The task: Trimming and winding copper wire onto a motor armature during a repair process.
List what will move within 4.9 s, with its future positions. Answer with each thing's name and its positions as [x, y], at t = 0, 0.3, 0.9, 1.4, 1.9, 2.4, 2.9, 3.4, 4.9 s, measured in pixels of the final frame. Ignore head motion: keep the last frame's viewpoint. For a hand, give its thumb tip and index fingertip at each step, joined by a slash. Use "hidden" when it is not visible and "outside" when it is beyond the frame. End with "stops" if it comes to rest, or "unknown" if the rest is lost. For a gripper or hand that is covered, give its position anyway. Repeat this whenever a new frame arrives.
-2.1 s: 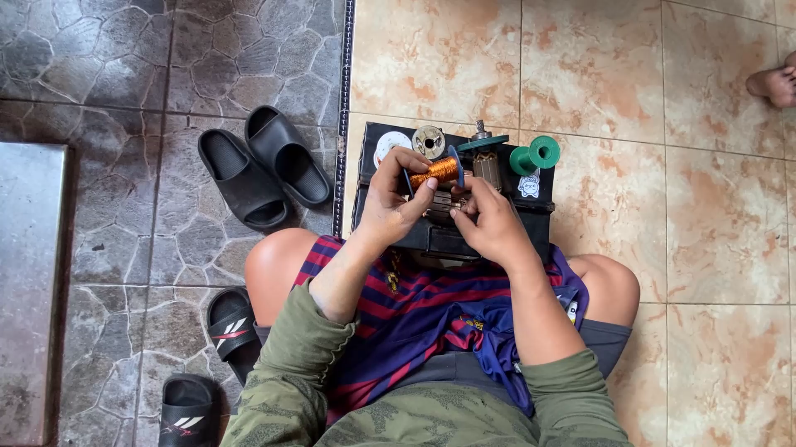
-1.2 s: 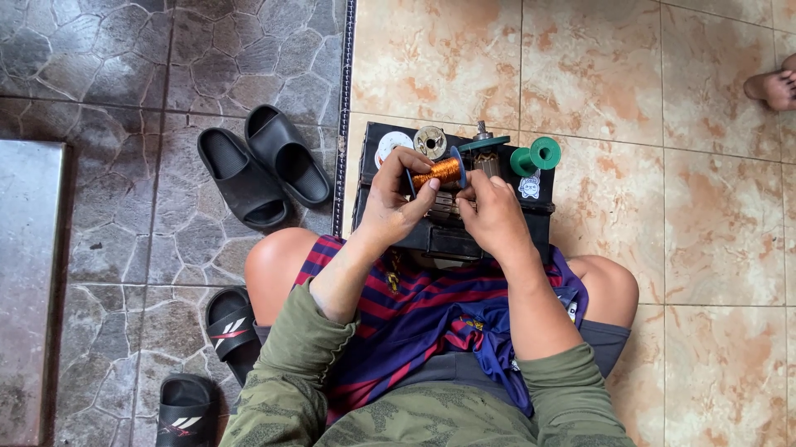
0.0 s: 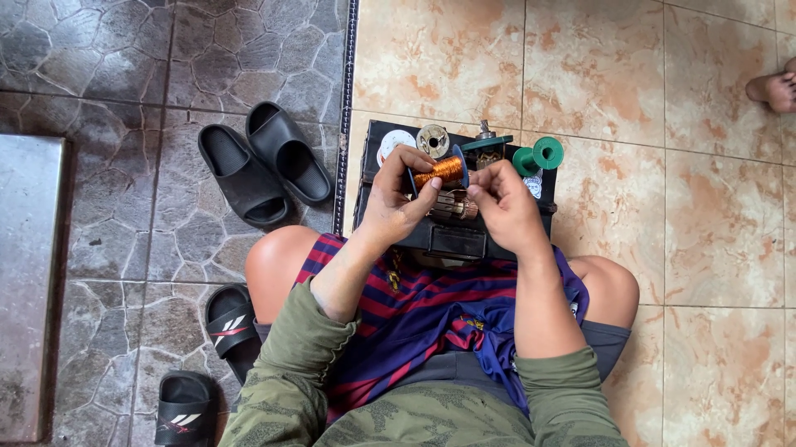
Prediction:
blue spool of copper wire: [439, 173] [439, 173] [445, 212] [430, 172] [429, 173] [446, 203] [441, 172] [443, 172] [436, 162]
left hand: [439, 178]/[427, 170] [437, 180]/[427, 172] [445, 213]/[441, 201] [431, 173]/[420, 165] [419, 169]/[412, 163] [445, 204]/[439, 193] [443, 176]/[424, 172] [457, 180]/[425, 168] [452, 173]/[414, 158]
right hand: [470, 188]/[480, 185] [509, 182]/[515, 177] [478, 211]/[467, 181] [467, 218]/[466, 197] [461, 209]/[454, 208] [472, 195]/[461, 193] [457, 204]/[452, 203] [462, 204]/[457, 202] [442, 185]/[443, 187]

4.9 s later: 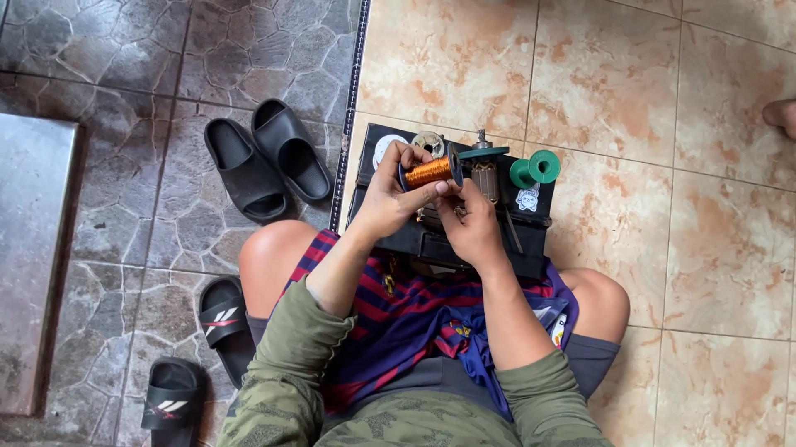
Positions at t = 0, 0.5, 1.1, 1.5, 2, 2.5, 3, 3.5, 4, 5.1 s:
blue spool of copper wire: [428, 173] [421, 163] [424, 167] [422, 167] [424, 169] [423, 169] [421, 164] [395, 152] [397, 154] [436, 190]
left hand: [442, 185]/[407, 167] [433, 173]/[398, 161] [436, 180]/[400, 165] [436, 179]/[400, 165] [438, 181]/[401, 166] [437, 180]/[401, 165] [434, 177]/[398, 163] [404, 159]/[379, 150] [407, 161]/[381, 153] [447, 201]/[416, 179]
right hand: [435, 194]/[436, 197] [464, 197]/[476, 175] [454, 213]/[467, 223] [458, 214]/[466, 216] [455, 206]/[463, 206] [435, 188]/[444, 194] [470, 199]/[487, 187] [454, 222]/[451, 209] [460, 210]/[460, 197] [465, 234]/[525, 170]

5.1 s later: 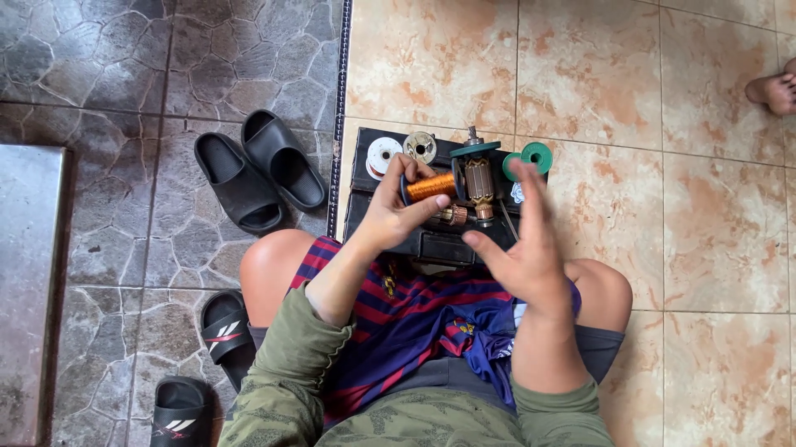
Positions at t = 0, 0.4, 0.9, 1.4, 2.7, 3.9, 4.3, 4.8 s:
blue spool of copper wire: [430, 187] [442, 244] [439, 231] [433, 212] [421, 179] stops
left hand: [443, 198]/[410, 178] [440, 220]/[435, 224] [442, 223]/[432, 203] [436, 209]/[426, 193] [435, 191]/[396, 176] stops
right hand: [462, 230]/[519, 163] [468, 208]/[463, 216] [457, 209]/[455, 216] [454, 198]/[450, 202] [441, 194]/[433, 195] [449, 215]/[449, 196] [444, 201]/[446, 188] [440, 189]/[439, 177]

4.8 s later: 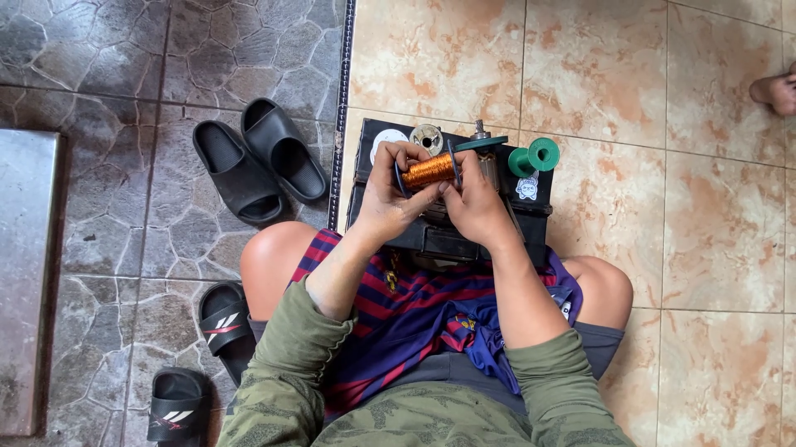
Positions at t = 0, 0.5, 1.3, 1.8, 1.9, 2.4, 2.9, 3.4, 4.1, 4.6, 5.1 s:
blue spool of copper wire: [428, 171] [427, 170] [426, 170] [425, 170] [426, 170] [421, 170] [442, 187] [447, 223] [447, 206] [429, 199] [441, 177]
left hand: [440, 183]/[400, 168] [441, 182]/[402, 166] [441, 182]/[400, 168] [439, 183]/[399, 168] [438, 182]/[399, 169] [437, 181]/[395, 167] [453, 201]/[417, 177] [453, 215]/[433, 200] [439, 220]/[431, 194] [431, 215]/[424, 186] [457, 188]/[422, 175]
right hand: [445, 182]/[444, 170] [452, 187]/[462, 160] [459, 208]/[458, 179] [452, 199]/[453, 175] [450, 189]/[452, 173] [458, 196]/[469, 172] [451, 228]/[489, 156] [469, 219]/[469, 224] [468, 215]/[470, 219] [446, 201]/[445, 204] [453, 209]/[469, 199]

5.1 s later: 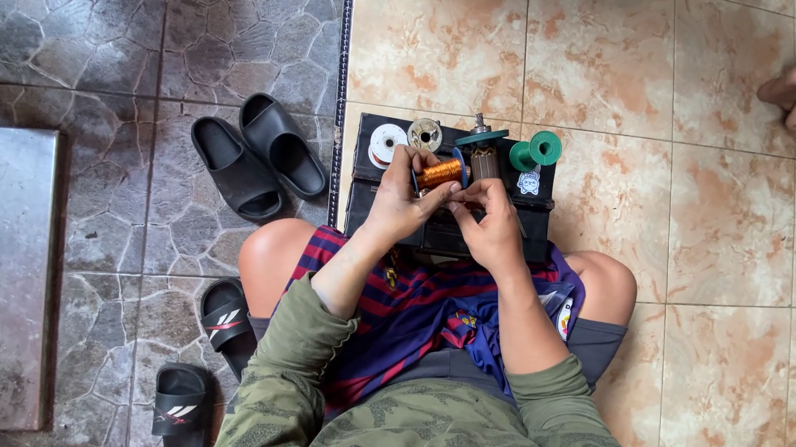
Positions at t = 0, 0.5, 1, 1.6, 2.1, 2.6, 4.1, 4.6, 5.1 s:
blue spool of copper wire: [439, 174] [433, 179] [434, 177] [430, 174] [429, 174] [428, 171] [403, 208] [419, 214] [428, 185]
left hand: [456, 185]/[420, 172] [449, 192]/[416, 175] [443, 189]/[417, 177] [438, 185]/[412, 178] [438, 185]/[409, 178] [439, 181]/[410, 175] [422, 211]/[386, 209] [426, 222]/[414, 230] [434, 195]/[409, 189]
right hand: [452, 206]/[468, 196] [458, 196]/[459, 187] [446, 190]/[448, 181] [441, 188]/[440, 181] [441, 179]/[442, 172] [454, 195]/[459, 172] [460, 233]/[457, 232] [442, 222]/[436, 221] [454, 191]/[449, 187]

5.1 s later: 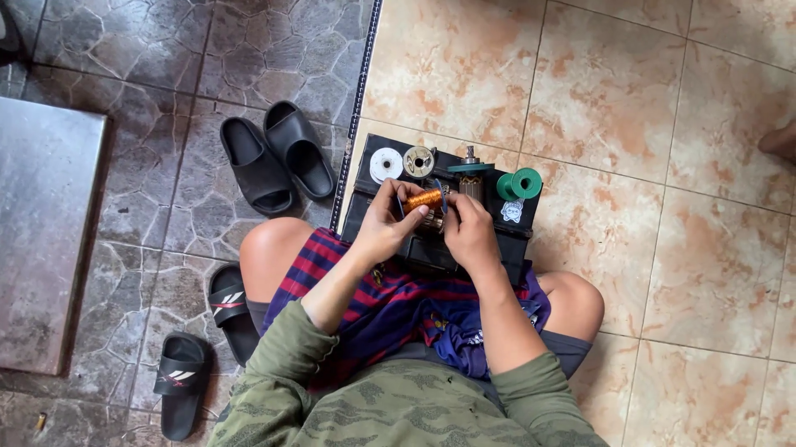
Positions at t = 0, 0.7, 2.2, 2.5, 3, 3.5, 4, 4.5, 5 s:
blue spool of copper wire: [423, 200] [408, 213] [420, 200] [430, 208] [417, 224] [422, 201] [430, 201] [422, 199] [421, 206]
left hand: [427, 210]/[405, 202] [404, 228]/[396, 220] [420, 214]/[404, 216] [434, 222]/[417, 220] [405, 240]/[400, 231] [422, 216]/[408, 221] [435, 214]/[417, 217] [426, 211]/[405, 215] [425, 220]/[405, 219]
right hand: [447, 208]/[443, 204] [423, 229]/[427, 221] [430, 228]/[423, 220] [437, 224]/[437, 221] [426, 194]/[420, 193] [429, 232]/[440, 224] [438, 211]/[448, 205] [438, 215]/[442, 202] [436, 199]/[439, 189]

